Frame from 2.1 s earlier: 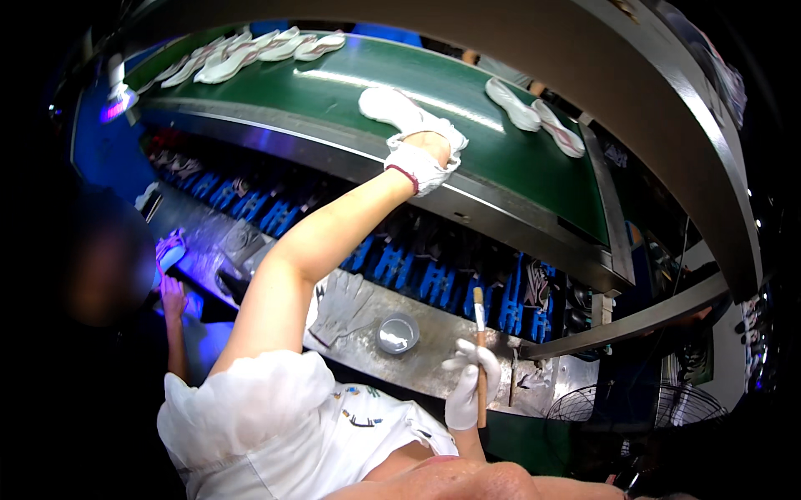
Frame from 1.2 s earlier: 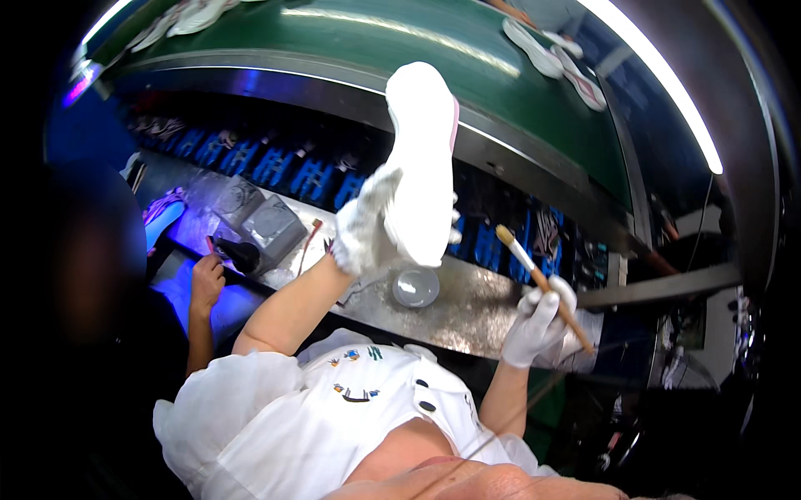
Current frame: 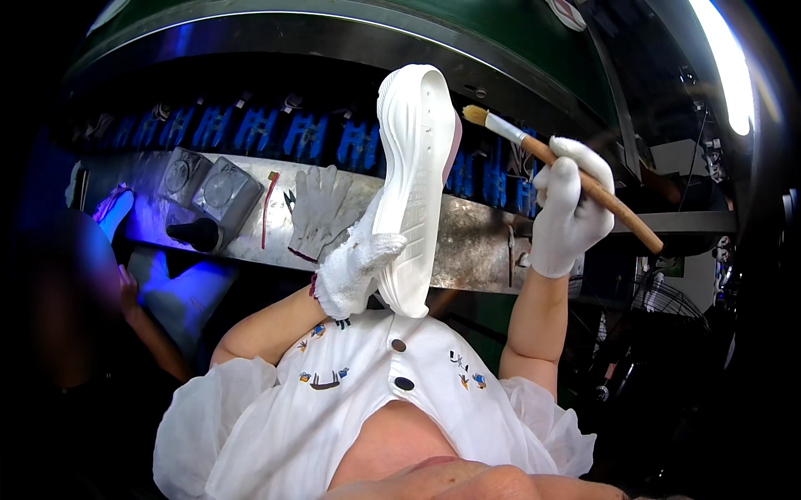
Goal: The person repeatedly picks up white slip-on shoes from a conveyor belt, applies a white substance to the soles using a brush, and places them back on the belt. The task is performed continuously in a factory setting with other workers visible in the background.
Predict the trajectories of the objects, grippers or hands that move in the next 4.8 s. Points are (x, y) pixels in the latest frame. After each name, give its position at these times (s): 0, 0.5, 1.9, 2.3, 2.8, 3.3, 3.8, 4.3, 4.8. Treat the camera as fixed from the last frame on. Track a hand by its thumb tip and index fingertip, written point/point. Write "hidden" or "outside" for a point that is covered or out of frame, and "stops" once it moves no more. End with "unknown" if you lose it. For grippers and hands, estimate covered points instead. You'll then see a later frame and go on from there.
wooden-handled brush: (561, 165) (535, 224) (490, 240) (424, 230) (435, 250) (540, 231) (519, 192) (517, 223) (518, 227)
white sole with pink stripe: (414, 187) (377, 152) outside stops
white sole with pink stripe: outside outside outside outside (385, 46) (391, 132) (396, 155) (371, 144) (364, 152)
left hand: (395, 242)/(408, 198) (281, 165)/(377, 146) outside outside outside (392, 190)/(376, 117) (391, 244)/(388, 155) (374, 208)/(370, 138) (365, 226)/(368, 143)
right hand: (551, 158)/(552, 141) (547, 224)/(539, 209) (484, 237)/(482, 227) (418, 231)/(420, 224) (422, 246)/(427, 239) (559, 237)/(550, 221) (524, 182)/(519, 168) (491, 210)/(499, 198) (504, 220)/(514, 203)

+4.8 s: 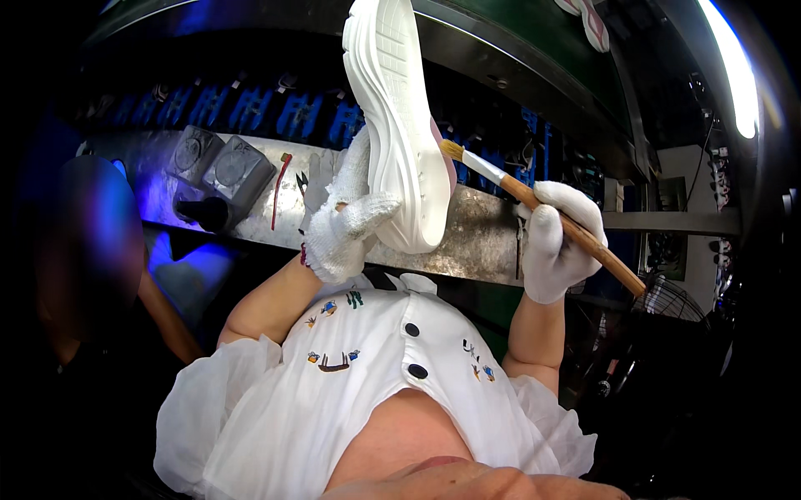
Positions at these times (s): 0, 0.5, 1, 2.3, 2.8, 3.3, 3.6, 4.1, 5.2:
wooden-handled brush: (542, 209) (561, 201) (526, 208) (576, 216) (566, 224) (589, 203) (587, 188) (617, 168) (592, 189)
white sole with pink stripe: (400, 125) (337, 67) hidden hidden hidden hidden hidden hidden hidden
white sole with pink stripe: hidden outside outside (458, 32) outside (475, 104) (479, 140) (472, 165) (447, 163)
left hand: (397, 198)/(395, 123) (277, 107)/(364, 86) outside (381, 13)/(494, 16) outside (469, 125)/(481, 126) (472, 208)/(462, 152) (461, 236)/(458, 176) (432, 202)/(460, 193)
right hand: (529, 202)/(539, 186) (578, 225)/(582, 196) (533, 214)/(535, 199) (589, 229)/(585, 209) (578, 232)/(574, 215) (597, 209)/(599, 193) (588, 188)/(594, 173) (614, 163)/(619, 152) (590, 187)/(600, 176)

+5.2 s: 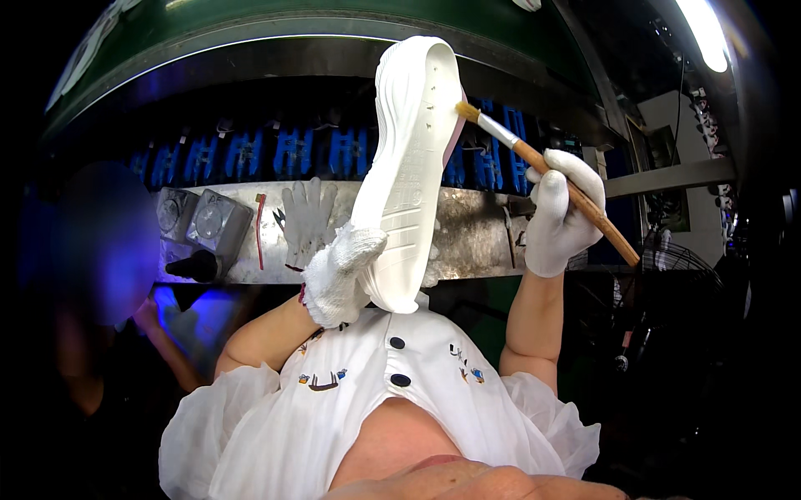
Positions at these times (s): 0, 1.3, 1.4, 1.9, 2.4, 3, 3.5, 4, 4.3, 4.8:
wooden-handled brush: (548, 172) (535, 244) (527, 240) (495, 228) (494, 224) (540, 196) (535, 175) (557, 130) (546, 146) (523, 207)
white sole with pink stripe: (408, 172) outside outside outside outside outside hidden hidden hidden hidden
white sole with pink stripe: hidden outside outside outside outside (358, 77) (404, 162) (412, 181) (403, 182) (389, 187)
left hand: (376, 227)/(415, 206) (486, 23)/(499, 7) (429, 24)/(447, 4) (407, 2)/outside outside (327, 96)/(390, 89) (413, 240)/(400, 170) (415, 264)/(404, 194) (409, 259)/(402, 193) (379, 230)/(405, 199)
right hand: (546, 171)/(555, 156) (538, 247)/(536, 236) (528, 241)/(528, 230) (499, 230)/(497, 216) (497, 225)/(496, 210) (547, 200)/(544, 183) (528, 169)/(531, 153) (554, 121)/(551, 107) (534, 137)/(538, 122) (504, 194)/(503, 184)

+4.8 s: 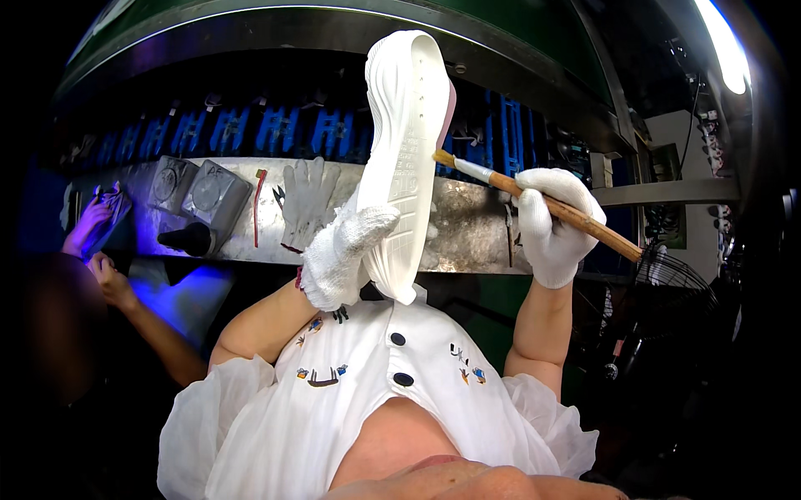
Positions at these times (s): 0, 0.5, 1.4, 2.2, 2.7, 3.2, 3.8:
wooden-handled brush: (538, 200) (564, 150) (533, 217) (498, 219) (501, 220) (503, 224) (416, 222)
white sole with pink stripe: (405, 165) (375, 167) hidden hidden hidden hidden hidden
left hand: (390, 210)/(416, 183) (295, 186)/(398, 173) outside outside outside outside outside
right hand: (521, 185)/(521, 175) (568, 148)/(571, 133) (534, 220)/(534, 210) (495, 216)/(496, 205) (504, 221)/(501, 208) (510, 225)/(507, 212) (411, 222)/(412, 214)

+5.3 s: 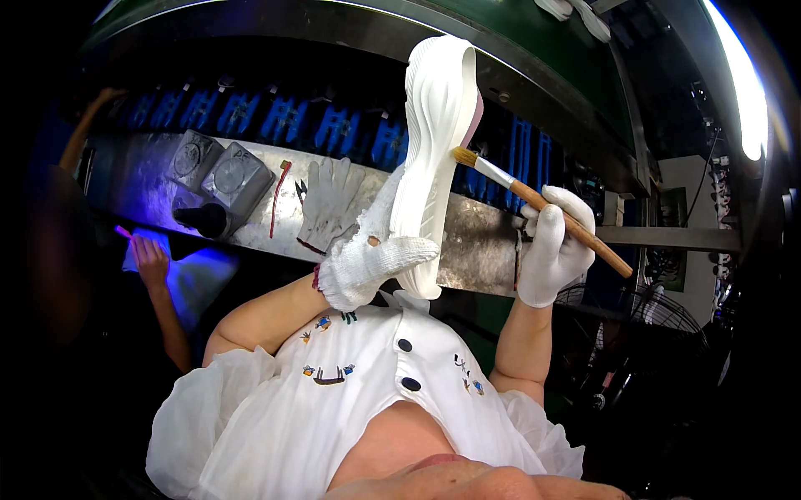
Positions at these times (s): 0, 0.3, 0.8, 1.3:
wooden-handled brush: (542, 206) (563, 192) (583, 163) (541, 223)
white sole with pink stripe: (436, 165) (432, 184) (431, 198) (402, 187)
left hand: (429, 248)/(422, 182) (423, 270)/(419, 195) (414, 273)/(421, 208) (354, 216)/(421, 205)
right hand: (553, 203)/(551, 185) (559, 187)/(567, 174) (586, 151)/(583, 136) (534, 214)/(536, 201)

